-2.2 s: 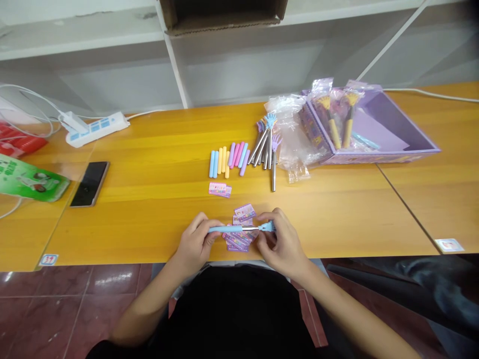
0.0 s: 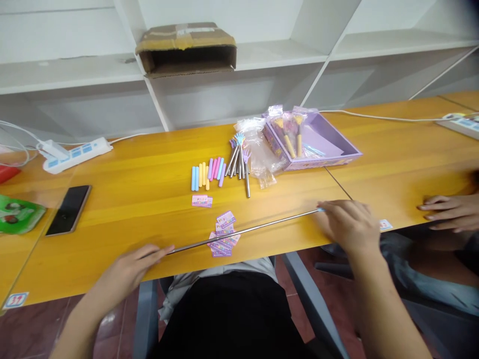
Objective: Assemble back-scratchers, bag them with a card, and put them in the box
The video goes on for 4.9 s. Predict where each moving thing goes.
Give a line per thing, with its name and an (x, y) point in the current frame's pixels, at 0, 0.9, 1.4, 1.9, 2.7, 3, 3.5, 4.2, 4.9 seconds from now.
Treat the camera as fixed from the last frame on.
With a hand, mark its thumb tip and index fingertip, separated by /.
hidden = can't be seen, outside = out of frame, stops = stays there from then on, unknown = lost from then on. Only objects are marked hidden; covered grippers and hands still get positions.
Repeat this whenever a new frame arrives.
blue-handled telescopic back-scratcher: (239, 231) (242, 229) (227, 232) (224, 240) (224, 229) (236, 225) (244, 219) (236, 226) (222, 234)
left hand: (150, 261)/(175, 249) (173, 252)/(178, 245) (192, 245)/(198, 238) (211, 247)/(215, 239) (176, 237)/(181, 231) (139, 242)/(146, 235) (143, 235)/(146, 231) (174, 248)/(176, 241) (208, 244)/(208, 239)
right hand: (321, 208)/(317, 207) (317, 213)/(309, 206) (263, 225)/(253, 222) (239, 238)/(234, 235) (273, 219)/(263, 216) (315, 212)/(311, 208) (328, 208)/(325, 204) (293, 213)/(288, 207) (249, 229)/(242, 225)

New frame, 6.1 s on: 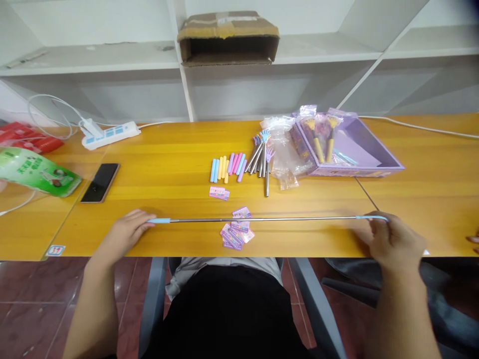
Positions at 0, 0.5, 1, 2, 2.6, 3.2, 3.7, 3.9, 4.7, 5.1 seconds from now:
blue-handled telescopic back-scratcher: (266, 219) (260, 217) (256, 216) (232, 225) (221, 177) (211, 160) (216, 163) (224, 183) (256, 168) (226, 194)
clear plastic bag: hidden hidden hidden hidden hidden (282, 157) (265, 151) (238, 164) (186, 139) (161, 146)
left hand: (157, 224)/(160, 221) (166, 223)/(167, 221) (171, 226)/(175, 225) (211, 228)/(214, 228) (219, 193)/(218, 198) (210, 177)/(209, 174) (218, 185)/(222, 188) (229, 199)/(230, 200) (216, 184)/(212, 189) (195, 168)/(193, 176)
right hand: (367, 219)/(362, 219) (360, 218)/(360, 221) (343, 211)/(347, 215) (249, 232)/(252, 219) (285, 155)/(283, 152) (280, 163)/(292, 153) (269, 153)/(269, 156) (241, 177)/(242, 178) (256, 169)/(248, 170) (229, 196)/(232, 207)

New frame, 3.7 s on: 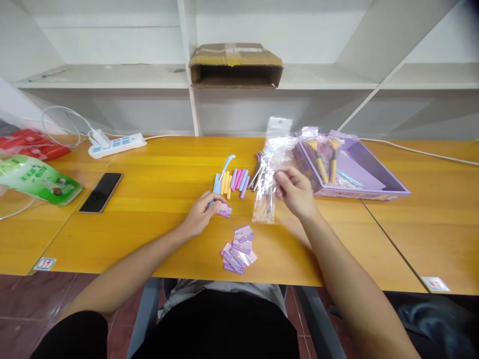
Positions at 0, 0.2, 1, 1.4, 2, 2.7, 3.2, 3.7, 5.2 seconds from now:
blue-handled telescopic back-scratcher: (221, 178) (228, 200) (262, 188) (230, 212) (231, 210) (213, 193) (209, 194) (203, 192) (214, 198)
clear plastic bag: (271, 170) (243, 182) (193, 155) (167, 161) (179, 169) (164, 166) (203, 186) (197, 187) (205, 189)
left hand: (221, 202)/(225, 204) (233, 217)/(234, 218) (220, 201)/(216, 205) (200, 184)/(197, 191) (211, 192)/(207, 194) (187, 173)/(186, 179) (226, 209)/(227, 208) (225, 206)/(221, 206) (234, 226)/(233, 217)
right hand: (275, 173)/(275, 175) (246, 196)/(247, 196) (262, 188)/(253, 189) (233, 214)/(236, 226) (233, 213)/(226, 203) (238, 210)/(230, 203) (228, 225)/(234, 215) (233, 229)/(229, 221) (231, 218)/(235, 222)

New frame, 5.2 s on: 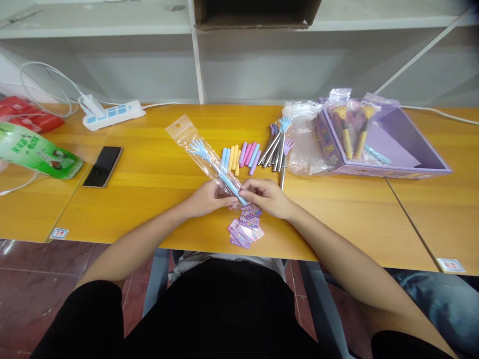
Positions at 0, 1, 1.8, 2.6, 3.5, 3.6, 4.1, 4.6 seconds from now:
blue-handled telescopic back-scratcher: (220, 173) (219, 239) (218, 255) (216, 254) (220, 253) stops
clear plastic bag: (210, 163) (217, 229) (219, 244) (216, 244) (221, 244) stops
purple label card: (251, 211) (251, 211) (252, 211) (257, 213) (223, 190) (222, 191) (225, 190) (224, 197)
left hand: (242, 202)/(240, 194) (213, 186)/(212, 184) (213, 207)/(219, 200) (207, 197)/(203, 193) (217, 208)/(214, 184) (218, 209)/(215, 183) (219, 211)/(215, 184) (219, 211)/(219, 187)
right hand: (239, 194)/(242, 198) (232, 271)/(235, 281) (260, 232)/(254, 230) (258, 214)/(265, 210) (229, 189)/(225, 189) (230, 189)/(226, 189) (232, 190)/(227, 187) (232, 196)/(222, 190)

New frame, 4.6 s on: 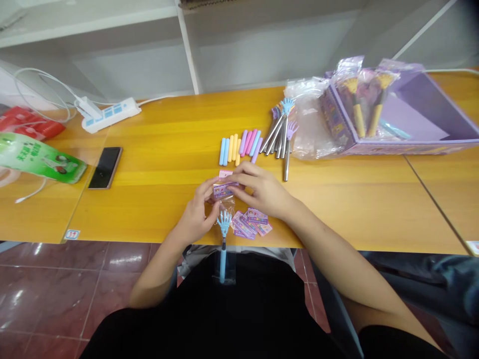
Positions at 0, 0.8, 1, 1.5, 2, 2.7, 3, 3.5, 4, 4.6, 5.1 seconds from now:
blue-handled telescopic back-scratcher: (224, 245) (224, 246) (225, 247) (225, 246) (224, 246) (225, 247) (225, 246) (225, 248) (226, 220) (380, 100) (367, 105)
clear plastic bag: (225, 236) (225, 237) (225, 238) (226, 238) (226, 238) (226, 239) (226, 239) (226, 241) (215, 208) (372, 86) (364, 94)
purple label card: (223, 189) (225, 192) (225, 194) (227, 198) (226, 197) (229, 193) (227, 196) (227, 198) (181, 173) (355, 68) (363, 67)
left hand: (220, 205)/(218, 180) (220, 203)/(227, 186) (220, 202)/(227, 188) (221, 204)/(229, 190) (220, 204)/(222, 184) (221, 203)/(222, 199) (221, 202)/(217, 189) (222, 205)/(219, 186) (202, 194)/(188, 180) (203, 203)/(201, 203) (207, 200)/(206, 200)
right hand: (232, 188)/(221, 182) (230, 180)/(231, 184) (230, 177)/(230, 182) (228, 180)/(228, 184) (230, 191)/(230, 194) (226, 199)/(229, 192) (226, 201)/(226, 199) (236, 200)/(227, 198) (229, 239)/(235, 233) (379, 101)/(373, 98) (386, 102)/(372, 94)

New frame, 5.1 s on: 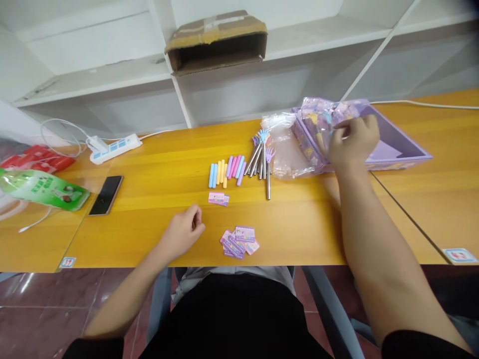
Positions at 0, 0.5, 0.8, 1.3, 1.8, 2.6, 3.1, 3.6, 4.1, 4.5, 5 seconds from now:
blue handle sleeve: (211, 176) (211, 176) (207, 176) (201, 172) (202, 173) (204, 174) (204, 174) (203, 175) (200, 178) (203, 222) (216, 233)
metal rod with blue claw: (264, 154) (264, 154) (264, 154) (264, 154) (264, 154) (264, 154) (265, 153) (267, 158) (269, 141) (292, 223) (274, 225)
left hand: (199, 222)/(198, 221) (211, 180)/(206, 182) (206, 183)/(203, 182) (199, 175)/(200, 184) (200, 177)/(200, 184) (201, 177)/(202, 184) (202, 178)/(202, 185) (202, 178)/(202, 185) (198, 183)/(197, 189) (199, 229)/(201, 226) (209, 237)/(212, 235)
right hand: (341, 132)/(330, 126) (259, 161)/(268, 165) (262, 160)/(267, 166) (264, 158)/(270, 166) (263, 156)/(272, 153) (267, 147)/(273, 139) (268, 145)/(272, 145) (276, 130)/(276, 131) (302, 105)/(301, 103) (319, 203)/(323, 207) (304, 216)/(302, 216)

